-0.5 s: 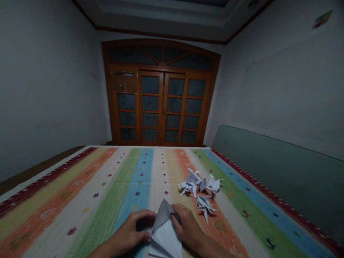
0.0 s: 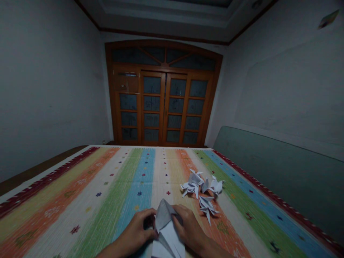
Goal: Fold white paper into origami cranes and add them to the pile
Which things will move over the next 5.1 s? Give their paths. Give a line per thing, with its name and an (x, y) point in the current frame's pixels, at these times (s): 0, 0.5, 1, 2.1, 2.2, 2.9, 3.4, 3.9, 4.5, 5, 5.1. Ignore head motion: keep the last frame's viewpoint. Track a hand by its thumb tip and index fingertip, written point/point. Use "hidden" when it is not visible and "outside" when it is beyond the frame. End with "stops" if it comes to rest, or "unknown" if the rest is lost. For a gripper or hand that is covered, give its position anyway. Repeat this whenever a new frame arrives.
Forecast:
partly folded white origami paper: (168, 231) (170, 232) (163, 235) (161, 242) (162, 242) (165, 240) (166, 242) (166, 242) (161, 229) (161, 232) (161, 232)
left hand: (155, 238)/(161, 225) (161, 236)/(163, 224) (160, 231)/(159, 228) (160, 230)/(156, 236) (160, 231)/(156, 236) (158, 229)/(159, 235) (157, 237)/(157, 239) (157, 237)/(157, 239) (152, 221)/(152, 223) (152, 222)/(154, 222) (152, 223)/(155, 222)
right hand: (174, 218)/(166, 212) (172, 225)/(167, 210) (168, 226)/(164, 223) (164, 230)/(161, 232) (165, 228)/(161, 233) (163, 220)/(163, 227) (165, 218)/(166, 233) (166, 219)/(160, 221) (172, 217)/(167, 214) (169, 227)/(165, 224) (169, 228)/(165, 225)

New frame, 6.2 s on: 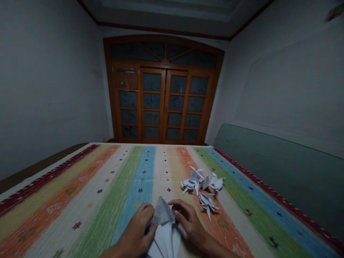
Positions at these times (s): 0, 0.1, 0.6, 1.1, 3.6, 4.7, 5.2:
partly folded white origami paper: (164, 229) (164, 229) (164, 233) (162, 236) stops
left hand: (156, 223)/(160, 222) (156, 222)/(159, 223) (155, 225)/(160, 221) (150, 228)/(154, 230) unknown
right hand: (173, 212)/(168, 207) (172, 215)/(167, 206) (172, 224)/(169, 221) (173, 228)/(166, 232) (172, 241)/(165, 242) (170, 237)/(164, 234) outside/(156, 230)

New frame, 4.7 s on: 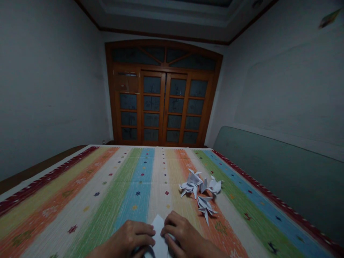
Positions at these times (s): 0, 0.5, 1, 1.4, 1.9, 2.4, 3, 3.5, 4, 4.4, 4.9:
partly folded white origami paper: (159, 238) (157, 240) (157, 233) (162, 221) (157, 231) (159, 220) (161, 225) (161, 231) (161, 235) (159, 236) (160, 231)
left hand: (144, 248)/(157, 248) (148, 229)/(152, 232) (148, 224)/(151, 228) (154, 226)/(156, 216) (151, 216)/(153, 218) (148, 220)/(153, 210) (154, 251)/(163, 223) (150, 240)/(156, 230) (144, 240)/(158, 229) (147, 225)/(157, 219) (150, 218)/(156, 208)
right hand: (167, 242)/(161, 239) outside/(153, 234) (171, 245)/(156, 230) (165, 222)/(164, 218) (164, 220)/(167, 207) (169, 224)/(166, 201) (173, 224)/(166, 209) (169, 231)/(160, 221) outside/(157, 228) (173, 232)/(161, 222) (169, 219)/(165, 219)

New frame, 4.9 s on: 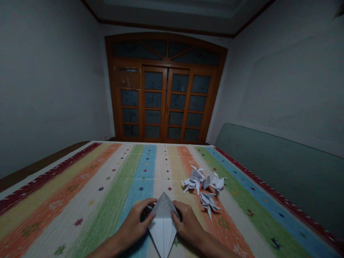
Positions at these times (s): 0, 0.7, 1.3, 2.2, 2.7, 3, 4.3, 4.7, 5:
partly folded white origami paper: (163, 225) (165, 224) (162, 229) (164, 229) (160, 231) (159, 232) (161, 233) (159, 229) (159, 228)
left hand: (154, 212)/(159, 203) (155, 218)/(159, 205) (154, 223)/(160, 206) (153, 234)/(159, 204) (146, 222)/(156, 205) (147, 221)/(156, 205) (154, 219)/(155, 222) (152, 216)/(153, 218) (155, 217)/(154, 221)
right hand: (172, 214)/(168, 214) (173, 213)/(169, 214) (170, 221)/(163, 216) (172, 219)/(164, 212) (172, 227)/(162, 216) (170, 231)/(162, 218) (167, 225)/(162, 213) (171, 226)/(165, 204) (168, 232)/(163, 209)

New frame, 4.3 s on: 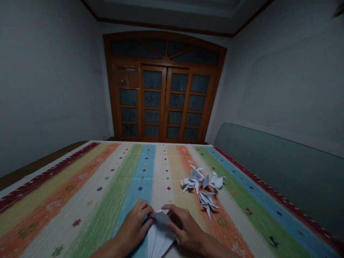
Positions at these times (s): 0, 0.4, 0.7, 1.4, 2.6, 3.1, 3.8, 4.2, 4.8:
partly folded white origami paper: (160, 233) (158, 228) (158, 228) (161, 231) (162, 234) (161, 220) (159, 218) stops
left hand: (153, 219)/(154, 221) (151, 216)/(152, 218) (154, 217)/(153, 220) (157, 224)/(154, 229) (153, 250)/(163, 242) (153, 230)/(160, 220) (153, 223)/(157, 224) (153, 220)/(154, 225) (154, 224)/(156, 223)
right hand: (166, 225)/(161, 212) (170, 226)/(164, 204) (167, 231)/(162, 208) (169, 232)/(162, 213) (172, 227)/(165, 234) (174, 234)/(158, 219) (169, 233)/(163, 229) (170, 230)/(163, 230) (171, 229)/(170, 234)

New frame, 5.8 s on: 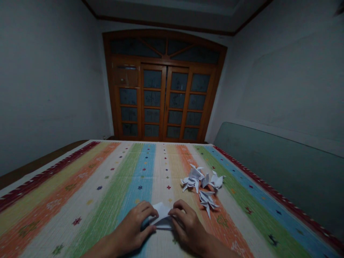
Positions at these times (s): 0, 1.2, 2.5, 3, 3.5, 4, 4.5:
left hand: (154, 227)/(158, 221) (156, 248)/(167, 222) (155, 220)/(155, 225) (155, 219)/(160, 210) (154, 219)/(162, 214) (155, 216)/(163, 214) (153, 219)/(163, 206)
right hand: (173, 218)/(168, 217) (172, 234)/(163, 207) (166, 223)/(161, 223) (170, 221)/(163, 212) (167, 222)/(162, 219) (170, 222)/(163, 206) (170, 220)/(164, 216)

